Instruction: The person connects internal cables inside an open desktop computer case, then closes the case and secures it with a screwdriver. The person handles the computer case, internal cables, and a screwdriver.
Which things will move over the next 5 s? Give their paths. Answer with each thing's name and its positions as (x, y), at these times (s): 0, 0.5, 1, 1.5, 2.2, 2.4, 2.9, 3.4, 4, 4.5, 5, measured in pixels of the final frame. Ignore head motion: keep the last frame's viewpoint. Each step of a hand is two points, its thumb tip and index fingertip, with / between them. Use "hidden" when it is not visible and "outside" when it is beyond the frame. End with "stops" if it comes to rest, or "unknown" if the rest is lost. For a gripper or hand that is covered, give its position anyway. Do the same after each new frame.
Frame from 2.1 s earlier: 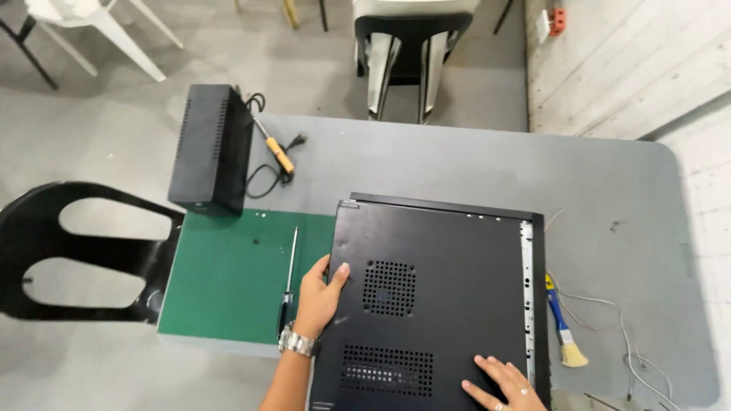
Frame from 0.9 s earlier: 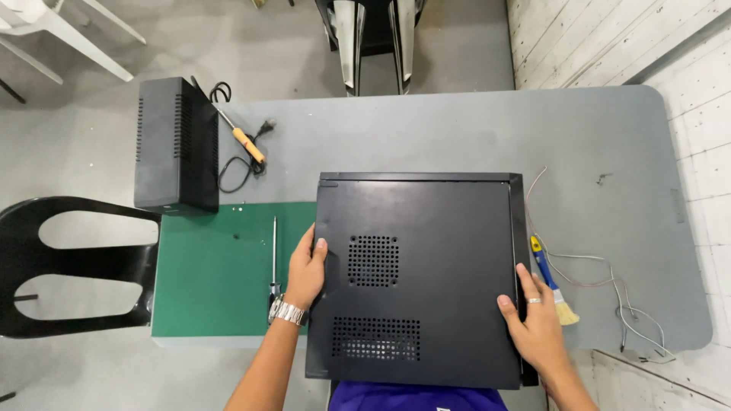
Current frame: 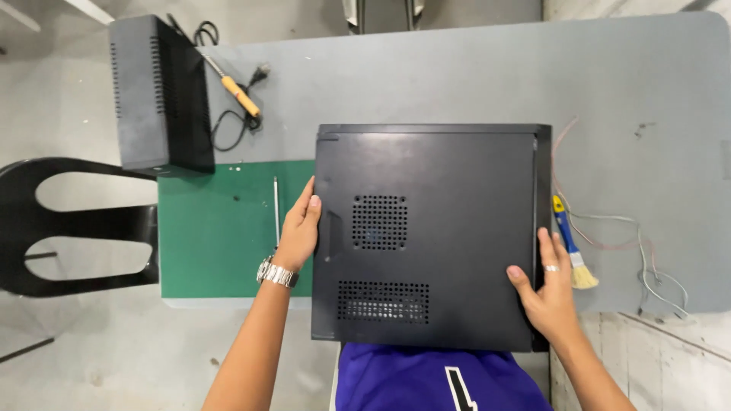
black vented computer side panel: (425, 237) (438, 231) (442, 230) (439, 232) (433, 217) (437, 230) (414, 236) (401, 241) (403, 245) (407, 241) (419, 242)
left hand: (315, 198)/(313, 177) (353, 226)/(316, 186) (319, 262)/(312, 265) (307, 270)/(307, 280) (298, 262)/(296, 251) (302, 251)/(310, 241) (303, 268)/(307, 263) (295, 252)/(302, 222) (304, 245)/(300, 218) (315, 248)/(307, 223) (274, 178)/(260, 162)
right hand: (515, 270)/(544, 232) (502, 292)/(548, 236) (498, 312)/(546, 245) (517, 296)/(550, 262) (510, 249)/(538, 232) (507, 260)/(521, 241) (498, 254)/(528, 228) (481, 251)/(517, 224) (475, 243)/(502, 218) (477, 236)/(553, 225) (487, 245)/(543, 217)

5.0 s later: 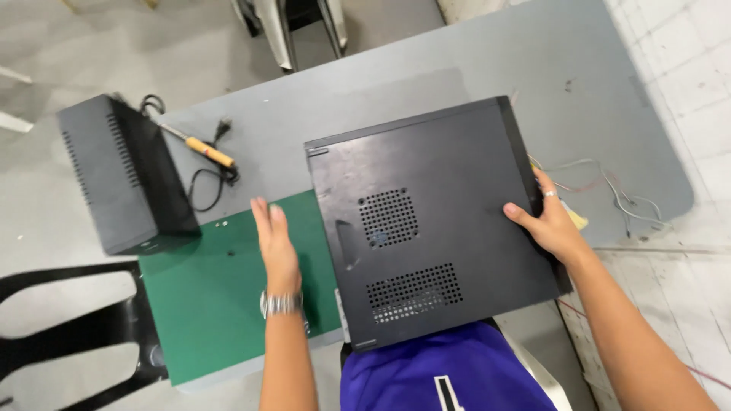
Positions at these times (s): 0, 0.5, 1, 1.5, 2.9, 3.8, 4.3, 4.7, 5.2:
black vented computer side panel: (432, 226) (367, 258) stops
long screwdriver with dark clear handle: (306, 322) (306, 322) (306, 322) (295, 318) (315, 346) (284, 364) (290, 372) (285, 371) (281, 369)
small case screw: hidden hidden hidden hidden (239, 290) (315, 322) (344, 332) (337, 327) (335, 327)
left hand: (277, 210)/(254, 201) (327, 273)/(313, 256) (282, 286)/(262, 287) (297, 326)/(288, 318) (232, 293)/(241, 283) (238, 373)/(260, 347) outside/(247, 392) (228, 405)/(242, 386) (227, 398)/(240, 381)
right hand: (496, 204)/(529, 166) (502, 209)/(512, 191) (548, 179)/(552, 177) (343, 297)/(332, 261) (312, 371)/(307, 369) (269, 368)/(269, 362) (276, 376)/(282, 369) (277, 370)/(283, 363) (275, 366)/(279, 358)

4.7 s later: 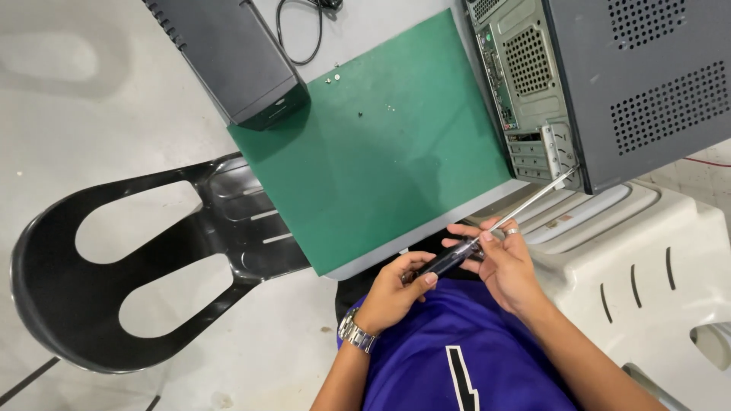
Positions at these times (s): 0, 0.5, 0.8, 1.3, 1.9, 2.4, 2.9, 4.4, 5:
long screwdriver with dark clear handle: (484, 234) (481, 232) (480, 219) (477, 211) (476, 202) (470, 202) (470, 196) (484, 198) (483, 208)
left hand: (436, 276)/(434, 258) (431, 270)/(430, 253) (413, 248)/(423, 242) (409, 236)/(414, 225) (418, 243)/(416, 232) (415, 233)/(407, 210) (394, 209)/(403, 214) (442, 217)/(434, 205) (454, 233)/(440, 203)
right hand: (484, 233)/(485, 225) (484, 228)/(483, 220) (485, 220)/(481, 213) (515, 192)/(499, 188) (538, 172)/(528, 169) (541, 171)/(533, 166) (542, 171)/(531, 166) (570, 174)/(630, 124) (547, 200)/(528, 205)

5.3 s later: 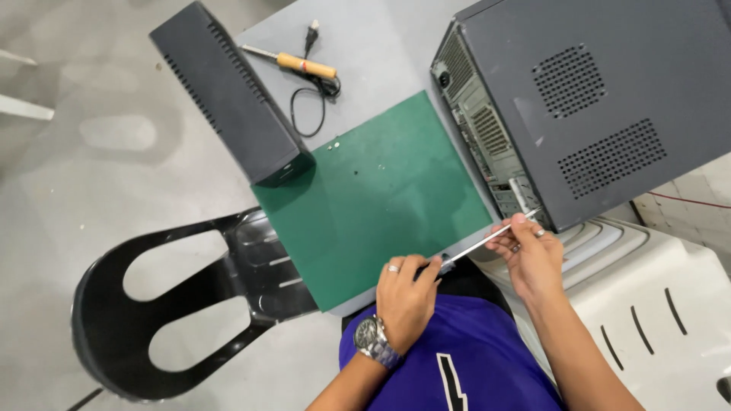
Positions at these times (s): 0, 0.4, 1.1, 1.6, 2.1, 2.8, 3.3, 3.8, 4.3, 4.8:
long screwdriver with dark clear handle: (464, 252) (463, 249) (562, 275) (514, 268) (507, 282) (431, 170) (399, 131) (399, 123) (392, 109) (383, 104)
small dark case screw: (355, 172) (355, 172) (403, 197) (475, 233) (458, 257) (474, 92) (455, 60) (455, 56) (452, 51) (447, 52)
left hand: (435, 273)/(438, 257) (421, 284)/(417, 259) (355, 171)/(354, 176) (469, 239)/(473, 225) (455, 262)/(459, 248) (394, 228)/(399, 215) (349, 174)/(346, 170) (345, 163)/(342, 160) (330, 143)/(326, 139) (301, 142)/(315, 128)
right hand: (516, 215)/(504, 226) (522, 215)/(504, 212) (601, 240)/(589, 250) (496, 272)/(482, 247) (491, 285)/(481, 259) (456, 121)/(444, 126) (446, 82)/(434, 90) (449, 77)/(437, 84) (442, 68)/(432, 79) (485, 45)/(494, 23)

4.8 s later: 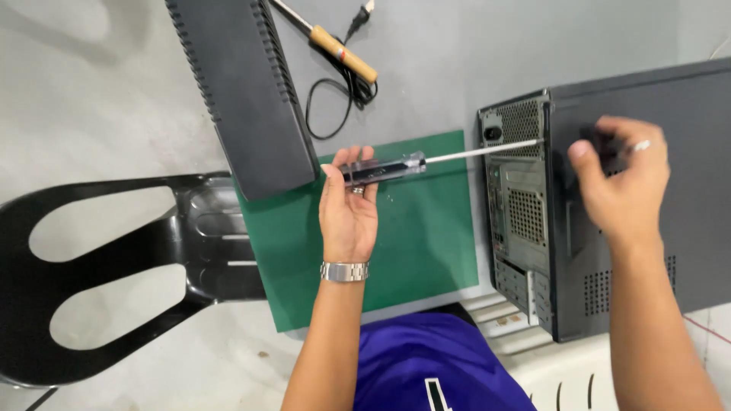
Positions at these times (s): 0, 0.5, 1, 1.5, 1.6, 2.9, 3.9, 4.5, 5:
long screwdriver with dark clear handle: (439, 159) (447, 161) (445, 151) (449, 149) (448, 147) (419, 141) (424, 146) (460, 165) (416, 155)
small dark case screw: (543, 140) (552, 141) (551, 143) (560, 147) (555, 144) hidden hidden hidden hidden
left hand: (326, 168)/(346, 153) (314, 156)/(342, 172) (340, 159)/(340, 136) (345, 153)/(346, 135) (338, 144)/(343, 135) (336, 158)/(329, 139) (348, 162)/(340, 146) (374, 161)/(382, 168) (314, 192)/(332, 161)
right hand: (582, 146)/(601, 125) (535, 161)/(586, 124) (546, 159)/(586, 127) (553, 164)/(600, 129) (554, 165)/(601, 128) (555, 206)/(598, 138) (560, 203)/(601, 139) (554, 202)/(599, 138) (553, 201)/(598, 136)

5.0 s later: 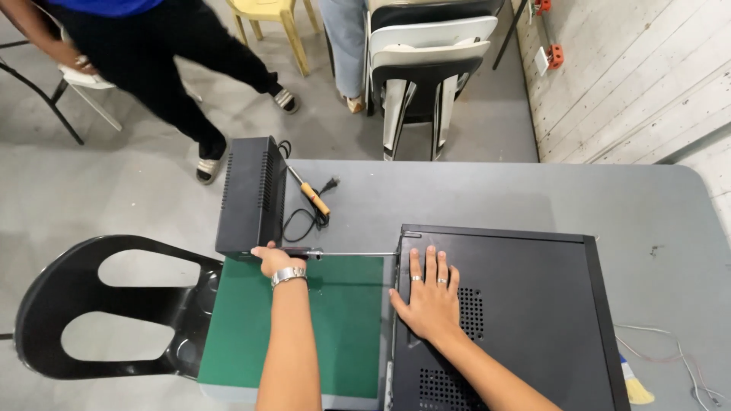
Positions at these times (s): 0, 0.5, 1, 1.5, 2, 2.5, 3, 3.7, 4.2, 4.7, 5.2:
long screwdriver with dark clear handle: (329, 253) (333, 247) (334, 245) (340, 248) (332, 243) (294, 371) (315, 400) (315, 398) (315, 397) (308, 393) (304, 394)
left hand: (252, 252)/(273, 241) (261, 236)/(283, 230) (267, 229)/(284, 236) (282, 238)/(289, 236) (272, 225)/(279, 238) (235, 342)/(241, 359) (252, 386)/(255, 396) (251, 384)/(254, 393) (250, 385)/(253, 393) (247, 375)/(254, 386) (233, 375)/(251, 382)
right hand: (391, 291)/(415, 251) (393, 290)/(417, 250) (394, 292)/(415, 250) (395, 290)/(414, 249) (396, 291)/(413, 248) (389, 293)/(411, 251) (385, 294)/(410, 254) (385, 293)/(409, 254) (385, 292)/(408, 253) (350, 399)/(371, 388) (349, 408)/(368, 401)

